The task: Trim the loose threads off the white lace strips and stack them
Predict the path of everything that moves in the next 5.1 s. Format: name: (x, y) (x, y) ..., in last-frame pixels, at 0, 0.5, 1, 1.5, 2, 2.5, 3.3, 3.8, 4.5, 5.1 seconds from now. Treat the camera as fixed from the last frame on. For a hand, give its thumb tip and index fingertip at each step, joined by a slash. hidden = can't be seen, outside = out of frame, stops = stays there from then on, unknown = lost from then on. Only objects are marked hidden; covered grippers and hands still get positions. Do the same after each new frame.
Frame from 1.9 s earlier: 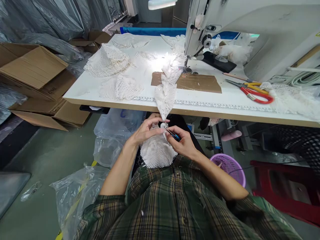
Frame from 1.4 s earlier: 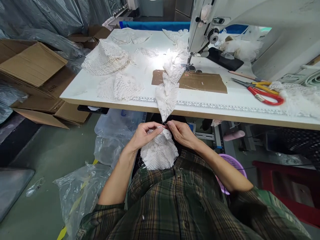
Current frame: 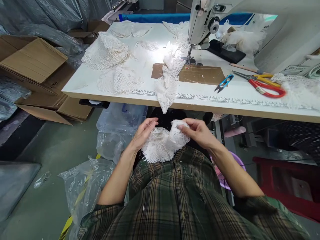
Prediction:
white lace piece: (178, 135) (187, 127) (190, 133) (164, 139) (161, 142) stops
left hand: (156, 123)/(159, 121) (153, 141)/(151, 122) (155, 133)/(153, 124) (168, 141)/(166, 142) (161, 142)/(159, 143) (160, 138)/(157, 138) (160, 137)/(153, 124) (161, 137)/(155, 123) (160, 137)/(153, 124) (157, 147)/(152, 133)
right hand: (176, 129)/(174, 129) (192, 121)/(193, 121) (193, 121)/(192, 122) (167, 136)/(164, 136) (165, 146)/(162, 147) (165, 140)/(166, 141) (163, 138)/(163, 136) (164, 137)/(162, 132) (163, 136)/(164, 137) (172, 141)/(172, 138)

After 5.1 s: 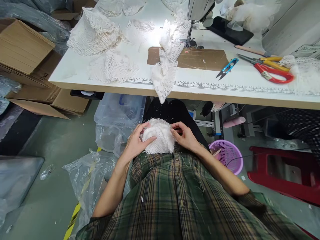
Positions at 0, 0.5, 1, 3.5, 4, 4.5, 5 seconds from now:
stack of white lace pieces: (158, 137) (158, 134) hidden hidden hidden outside (82, 21)
left hand: (155, 139)/(150, 124) (157, 138)/(151, 131) unknown
right hand: (170, 132)/(171, 129) (161, 136)/(167, 120) (168, 125)/(164, 119) outside (81, 12)/(82, 6) outside (97, 7)/(102, 10)

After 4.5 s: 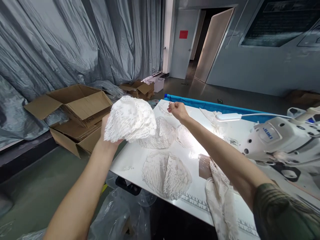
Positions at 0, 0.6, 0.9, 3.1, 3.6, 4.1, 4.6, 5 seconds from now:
blue thread snips: (295, 208) (295, 208) (295, 208) (295, 208) (295, 208) (295, 208) (286, 216) outside
stack of white lace pieces: (130, 120) (157, 125) (156, 125) (164, 134) stops
chain of sewn lace pieces: (220, 197) (220, 197) (220, 197) (247, 227) (233, 204) (229, 198) stops
left hand: (114, 110)/(115, 114) (153, 119)/(156, 117) (150, 118)/(153, 117) outside outside outside outside outside
right hand: (168, 103)/(168, 109) (168, 118)/(170, 120) (190, 111)/(190, 112) unknown

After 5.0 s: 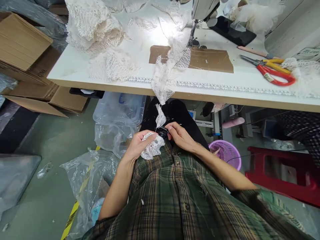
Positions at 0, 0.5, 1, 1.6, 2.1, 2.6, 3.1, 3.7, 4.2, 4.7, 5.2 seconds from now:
blue thread snips: (164, 129) (161, 132) (172, 127) (171, 118) (177, 119) (163, 112) (196, 96) (245, 73) stops
white lace piece: (152, 145) (152, 146) (153, 144) (150, 139) (150, 139) (150, 139) (150, 139) (150, 139) (152, 138) (161, 140) hidden
white lace piece: (160, 117) (160, 117) (160, 117) (158, 111) (163, 123) (158, 123) (158, 124) (168, 126) (176, 114) (168, 135) (167, 139)
left hand: (158, 137)/(158, 137) (157, 137)/(156, 138) (160, 132)/(159, 132) (158, 120)/(159, 118) (165, 119)/(163, 120) (162, 118)/(161, 120) (163, 120)/(161, 122) (167, 117)/(167, 117) (158, 130)/(155, 130) (167, 133)/(163, 129) (159, 133)/(158, 134)
right hand: (167, 130)/(167, 135) (161, 130)/(161, 138) (165, 126)/(169, 132) (163, 116)/(163, 118) (166, 123)/(166, 123) (164, 111)/(163, 120) (184, 104)/(180, 108) (172, 121)/(167, 115) (183, 111)/(182, 112) (164, 139)/(162, 131) (164, 136)/(162, 135)

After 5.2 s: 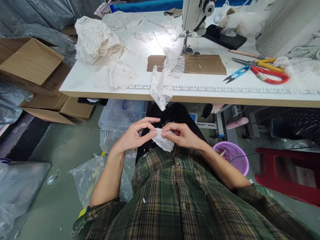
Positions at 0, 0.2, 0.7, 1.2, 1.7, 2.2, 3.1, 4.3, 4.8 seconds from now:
left hand: (158, 135)/(157, 136) (159, 134)/(157, 135) (161, 133)/(153, 126) (160, 133)/(154, 125) (158, 133)/(151, 125) (157, 132)/(156, 132) (160, 134)/(156, 125) (161, 135)/(153, 126) (159, 134)/(153, 125)
right hand: (162, 137)/(161, 137) (162, 136)/(162, 136) (160, 135)/(163, 130) (162, 134)/(163, 132) (168, 133)/(169, 130) (163, 132)/(162, 133) (163, 135)/(163, 136) (165, 135)/(165, 131) (166, 136)/(164, 131)

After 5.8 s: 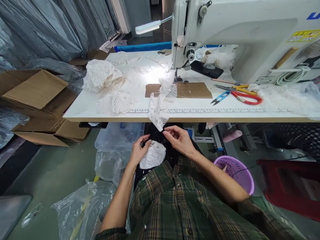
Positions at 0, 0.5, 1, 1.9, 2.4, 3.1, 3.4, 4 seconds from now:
blue thread snips: (221, 98) (221, 98) (221, 98) (219, 100) (183, 133) (161, 143) (160, 143) (164, 141)
white lace piece: hidden hidden (159, 128) (160, 152) (158, 154) (156, 154) (156, 154) (153, 154)
left hand: (151, 142)/(150, 137) (143, 135)/(144, 130) (155, 131)/(153, 132) (162, 146)/(162, 145) (159, 147)/(158, 147) (158, 146)/(157, 147) (157, 146)/(157, 147) (156, 140)/(156, 142)
right hand: (164, 135)/(164, 133) (162, 139)/(164, 142) (162, 142)/(161, 145) (214, 102)/(216, 99) (182, 134)/(181, 133) (159, 143)/(164, 152) (161, 142)/(166, 151) (164, 141)/(166, 149)

